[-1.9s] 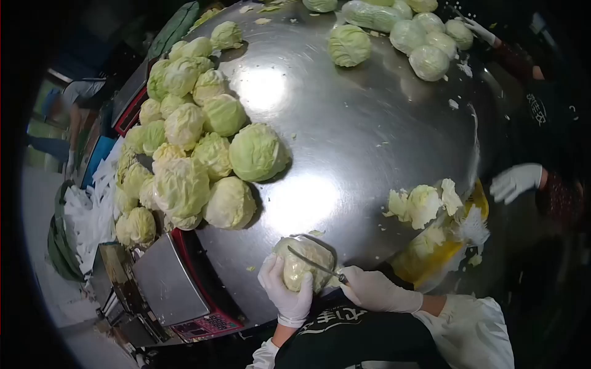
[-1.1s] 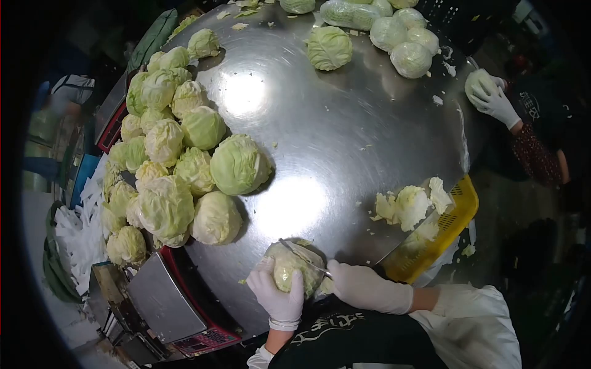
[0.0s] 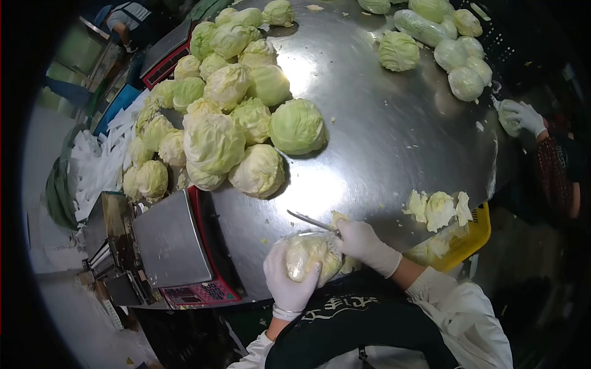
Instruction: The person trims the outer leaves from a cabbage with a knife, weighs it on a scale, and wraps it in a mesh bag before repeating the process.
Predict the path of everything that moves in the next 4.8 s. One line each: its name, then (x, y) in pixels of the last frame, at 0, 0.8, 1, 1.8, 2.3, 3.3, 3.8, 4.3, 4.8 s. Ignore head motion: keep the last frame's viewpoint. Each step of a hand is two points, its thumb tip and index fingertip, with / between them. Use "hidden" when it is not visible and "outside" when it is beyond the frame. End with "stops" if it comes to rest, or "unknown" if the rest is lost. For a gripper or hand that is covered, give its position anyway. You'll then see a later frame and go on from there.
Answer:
curved knife: (319, 224) (341, 207) (386, 200) (367, 227) (387, 226) (403, 212) (428, 155) (343, 218) (383, 209)
pale cabbage: (311, 258) (315, 247) (334, 249) (350, 248) (357, 244) (336, 252) (315, 250) (347, 247) (316, 262)
white mesh sleeve with plastic film: (314, 254) (319, 238) (368, 258) (373, 260) (374, 251) (368, 260) (367, 227) (372, 265) (360, 249)
pile of pale cabbage leaves: (434, 209) (434, 209) (434, 209) (434, 209) (434, 209) (434, 209) (453, 210) (447, 245) (447, 245)
left hand: (316, 266)/(286, 244) (294, 267)/(303, 243) (312, 262)/(332, 243) (358, 267)/(328, 228) (366, 265)/(357, 230) (344, 259)/(324, 234) (307, 260)/(295, 229) (360, 268)/(334, 230) (314, 289)/(288, 249)
right hand: (334, 238)/(341, 232) (338, 250)/(322, 249) (393, 243)/(365, 241) (358, 272)/(380, 230) (390, 245)/(393, 241) (385, 232)/(385, 229) (411, 172)/(412, 170) (353, 247)/(356, 223) (388, 228)/(391, 229)

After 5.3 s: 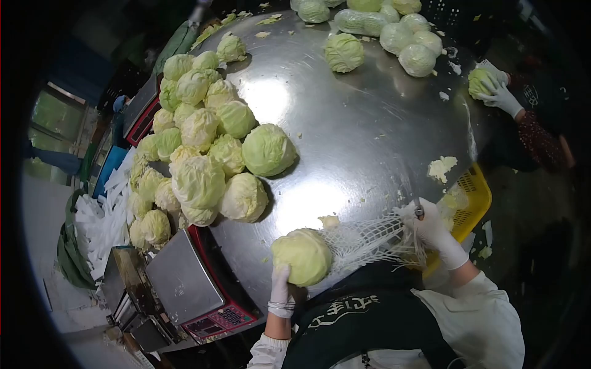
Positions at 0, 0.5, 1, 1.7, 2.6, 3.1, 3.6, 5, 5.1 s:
curved knife: (414, 196) (474, 226) (482, 230) (357, 234) (333, 192) (359, 220) (339, 205) (315, 218) (337, 189)
pale cabbage: (301, 256) (282, 244) (315, 248) (331, 249) (338, 245) (304, 271) (307, 267) (320, 235) (339, 243)
white mesh sleeve with plastic film: (369, 240) (445, 225) (444, 246) hidden hidden hidden hidden hidden hidden
small pale cabbage leaf: hidden hidden hidden hidden (333, 204) (407, 126) stops
green cabbage leaf: hidden hidden hidden hidden hidden hidden (341, 237) (422, 205) (422, 205)
left hand: (293, 265)/(285, 246) (261, 264)/(265, 232) (317, 269)/(293, 234) (342, 262)/(311, 240) (347, 260)/(327, 241) (316, 279)/(281, 258) (324, 285)/(281, 253) (338, 237)/(296, 219) (354, 251)/(321, 225)
right hand: (400, 219)/(403, 216) (468, 234)/(476, 233) (472, 235)/(479, 233) (375, 253)/(370, 231) (349, 205)/(345, 196) (344, 237)/(351, 203) (351, 225)/(356, 218) (344, 231)/(336, 215) (354, 204)/(349, 193)

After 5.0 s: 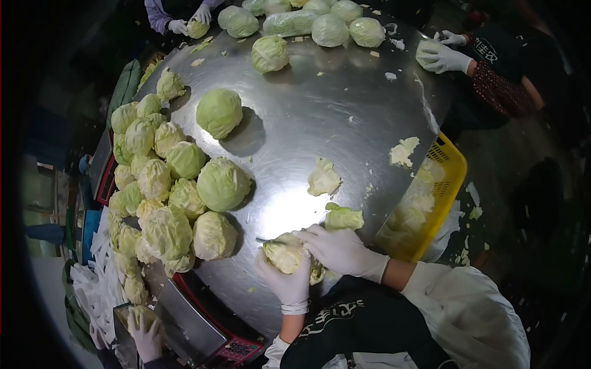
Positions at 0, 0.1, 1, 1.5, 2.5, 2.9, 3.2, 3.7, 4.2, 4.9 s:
curved knife: (282, 243) (297, 206) (289, 243) (288, 244) (300, 231) (351, 190) (330, 261) (276, 229) (332, 200) (285, 287)
pale cabbage: (291, 257) (311, 261) (290, 262) (287, 252) (282, 282) (288, 274) (293, 266) (296, 275) (268, 296) (301, 278)
pale cabbage leaf: hidden (303, 225) (363, 173) stops
large ragged cabbage leaf: hidden hidden hidden hidden (294, 252) (331, 220) (323, 231) (323, 231) hidden hidden
large green cabbage leaf: hidden hidden hidden hidden hidden hidden hidden (285, 254) (313, 232) hidden
left hand: (310, 255)/(264, 248) (330, 264)/(288, 250) (307, 266)/(256, 258) (295, 252)/(261, 247) (287, 293)/(254, 285) (292, 277)/(261, 266) (313, 273)/(276, 256) (316, 288)/(285, 265) (286, 306)/(248, 298) (276, 282)/(304, 270)
right hand: (313, 247)/(301, 233) (318, 217)/(311, 206) (314, 251)/(303, 231) (314, 247)/(302, 226) (325, 237)/(318, 225) (354, 212)/(353, 184) (352, 261)/(337, 238) (294, 249)/(292, 234) (329, 206)/(329, 194) (309, 301)/(296, 270)

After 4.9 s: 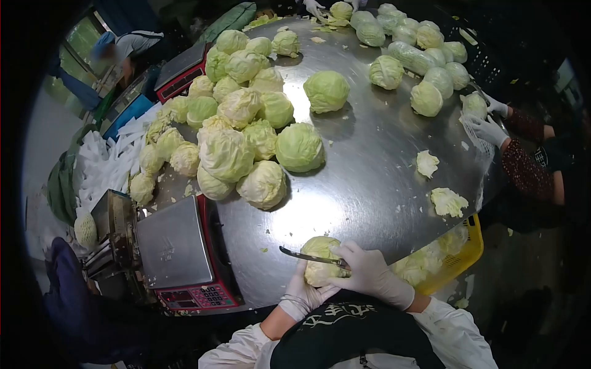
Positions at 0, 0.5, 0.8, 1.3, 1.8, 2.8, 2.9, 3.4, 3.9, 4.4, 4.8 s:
curved knife: (316, 258) (357, 243) (378, 229) (355, 209) (333, 233) (386, 203) (401, 202) (322, 228) (388, 207) (368, 257) (393, 254)
pale cabbage: (323, 261) (330, 260) (332, 261) (325, 255) (322, 255) (293, 256) (285, 254) (310, 263) (302, 266) (264, 142) (231, 154)
smooth light green cabbage leaf: hidden hidden hidden hidden hidden (363, 215) (375, 203) (384, 199) stops
left hand: (300, 253)/(328, 257) (313, 252)/(332, 254) (323, 255)/(322, 254) (325, 261)/(306, 245) (331, 265)/(301, 247) (281, 264)/(268, 245) (291, 265)/(263, 237) (312, 276)/(298, 243) (272, 249)/(305, 243) (286, 156)/(250, 122) (262, 164)/(237, 132)
right hand: (330, 281)/(334, 249) (356, 252)/(360, 243) (364, 240)/(366, 218) (364, 229)/(366, 213) (347, 241)/(348, 236) (388, 210)/(392, 207) (401, 208)/(406, 206) (324, 256)/(327, 243) (368, 237)/(370, 232) (356, 290)/(354, 283) (384, 205)/(386, 186)

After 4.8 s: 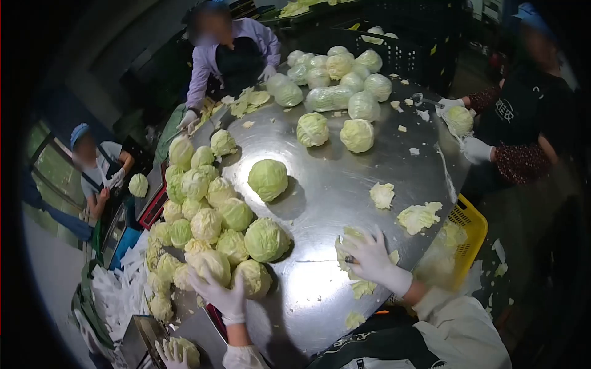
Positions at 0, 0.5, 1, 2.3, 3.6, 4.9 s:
curved knife: (379, 294) (405, 277) (428, 260) (320, 292) (354, 260) (306, 307)
green cabbage: (268, 180) (268, 180) (280, 182) (312, 296) (298, 320) (294, 305)
left hand: (235, 273)/(204, 260) (350, 224)/(336, 198) (291, 178)/(262, 165) (319, 299)/(290, 289) (293, 321)/(267, 313) (309, 311)/(269, 302)
right hand: (347, 261)/(341, 246) (439, 250)/(439, 238) (426, 268)/(427, 259) (348, 303)/(331, 288) (348, 269)/(353, 241) (327, 311)/(315, 295)

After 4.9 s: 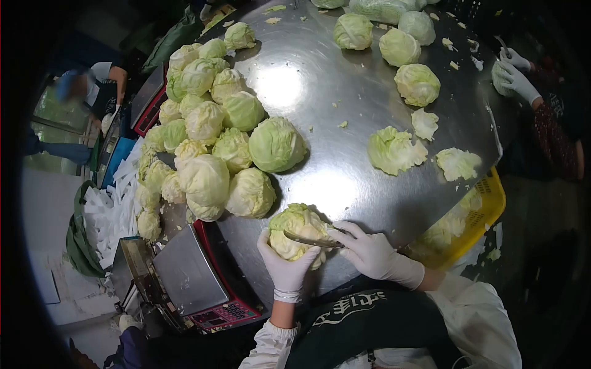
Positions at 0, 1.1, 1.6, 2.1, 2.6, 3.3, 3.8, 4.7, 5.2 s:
curved knife: (316, 243) (340, 192) (366, 217) (370, 230) (393, 172) (369, 209) (365, 222) (347, 234) (386, 222)
green cabbage: (298, 234) (303, 250) (346, 238) (361, 231) (345, 246) (342, 245) (333, 254) (333, 259) (322, 261)
pale cabbage leaf: hidden hidden hidden hidden (378, 174) (384, 185) stops
left hand: (318, 248)/(269, 228) (280, 257)/(271, 247) (364, 265)/(328, 235) (381, 254)/(348, 227) (359, 273)/(322, 243) (361, 264)/(312, 233) (350, 282)/(303, 252) (356, 287)/(306, 254) (337, 279)/(290, 257)
right hand: (342, 252)/(330, 228) (352, 216)/(348, 207) (373, 229)/(370, 207) (392, 248)/(388, 222) (398, 189)/(398, 172) (378, 232)/(371, 229) (360, 258)/(362, 234) (349, 273)/(358, 249) (375, 251)/(382, 243)

